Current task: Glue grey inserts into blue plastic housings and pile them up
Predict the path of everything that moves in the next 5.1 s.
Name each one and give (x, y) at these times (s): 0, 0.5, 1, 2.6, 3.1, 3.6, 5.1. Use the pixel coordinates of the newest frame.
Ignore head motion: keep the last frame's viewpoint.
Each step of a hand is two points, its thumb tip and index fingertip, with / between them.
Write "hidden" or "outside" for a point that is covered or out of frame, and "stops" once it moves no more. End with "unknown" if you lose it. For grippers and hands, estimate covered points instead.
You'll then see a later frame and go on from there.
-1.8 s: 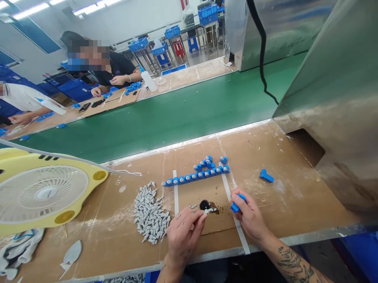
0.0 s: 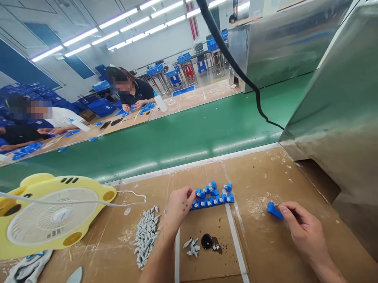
blue plastic housing: (274, 210) (274, 215) (279, 219) (261, 222) stops
left hand: (192, 191)/(193, 199) (183, 205)/(185, 211) outside outside outside outside outside
right hand: (278, 206)/(279, 214) (269, 212)/(266, 203) (268, 213)/(273, 208) unknown

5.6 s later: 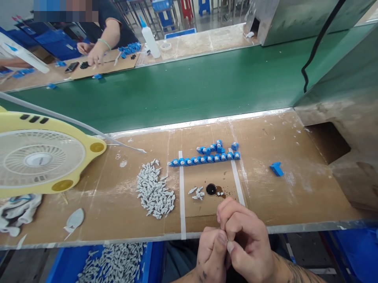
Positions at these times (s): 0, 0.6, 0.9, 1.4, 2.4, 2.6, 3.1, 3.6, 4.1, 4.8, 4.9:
left hand: (224, 231)/(220, 261) (223, 231)/(217, 261) (224, 235)/(219, 258) (224, 227)/(220, 263) (218, 226)/(214, 263) (220, 229)/(215, 260) (224, 227)/(219, 260) (220, 221)/(214, 256) (221, 222)/(220, 256) (222, 220)/(225, 258) (221, 219)/(221, 257)
right hand: (226, 239)/(234, 247) (230, 237)/(234, 249) (229, 232)/(231, 249) (230, 232)/(234, 247) (227, 235)/(229, 244) (228, 235)/(230, 246) (229, 232)/(237, 248) (229, 228)/(229, 239) (229, 226)/(231, 243) (231, 227)/(233, 240) (229, 226)/(233, 239)

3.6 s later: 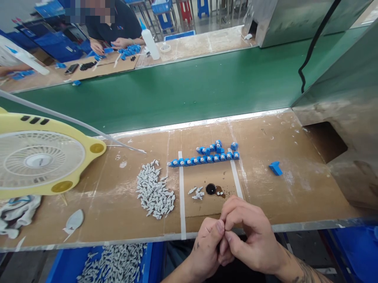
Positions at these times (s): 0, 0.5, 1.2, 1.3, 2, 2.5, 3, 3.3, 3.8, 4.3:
left hand: (219, 220)/(214, 255) (221, 221)/(220, 255) (222, 219)/(224, 257) (221, 218)/(221, 256) (224, 216)/(224, 249) (224, 219)/(220, 250) (220, 216)/(219, 247) stops

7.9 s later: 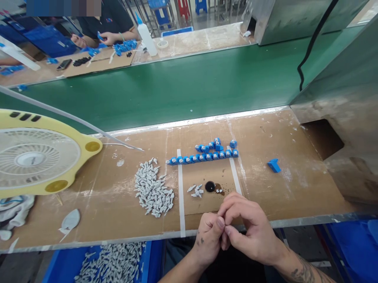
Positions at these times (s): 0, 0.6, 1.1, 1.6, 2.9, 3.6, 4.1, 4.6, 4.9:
blue plastic housing: (274, 165) (274, 165) (274, 165) (274, 165) (274, 165) (274, 165) (274, 167) (266, 167) (257, 171)
left hand: (219, 217)/(218, 249) (224, 218)/(223, 248) (224, 214)/(223, 245) (221, 209)/(218, 243) (151, 255)/(175, 245) (225, 276)/(225, 279) (175, 219)/(176, 215) (151, 163)/(153, 165) (152, 165)/(155, 168)
right hand: (227, 223)/(227, 234) (229, 225)/(234, 236) (229, 224)/(233, 234) (235, 200)/(239, 212) (185, 214)/(193, 225) (266, 253)/(256, 260) (288, 174)/(280, 171) (262, 168)/(262, 165) (259, 172)/(252, 161)

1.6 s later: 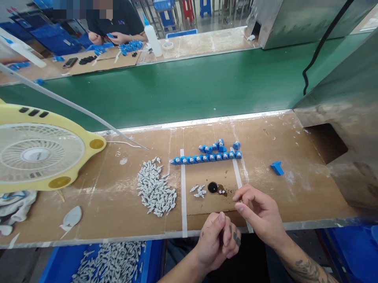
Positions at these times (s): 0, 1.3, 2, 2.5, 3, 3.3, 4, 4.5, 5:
blue plastic housing: (277, 168) (277, 168) (277, 168) (277, 169) (268, 169) (259, 173) (252, 184) (246, 188) (242, 185)
small grey insert: hidden hidden hidden hidden hidden hidden (184, 186) (208, 191) (212, 187)
left hand: (225, 209)/(221, 244) (155, 253)/(178, 244) (230, 276)/(230, 279) (180, 218)/(180, 214) (154, 162)/(155, 164) (154, 164)/(157, 167) (180, 185)/(183, 185) (206, 189)/(207, 196) (208, 189)/(210, 192)
right hand: (238, 201)/(242, 213) (190, 213)/(197, 224) (272, 254)/(260, 261) (291, 176)/(283, 174) (265, 170)/(264, 167) (262, 173)/(255, 163) (250, 179)/(242, 174) (245, 178)/(240, 189) (243, 172)/(234, 186)

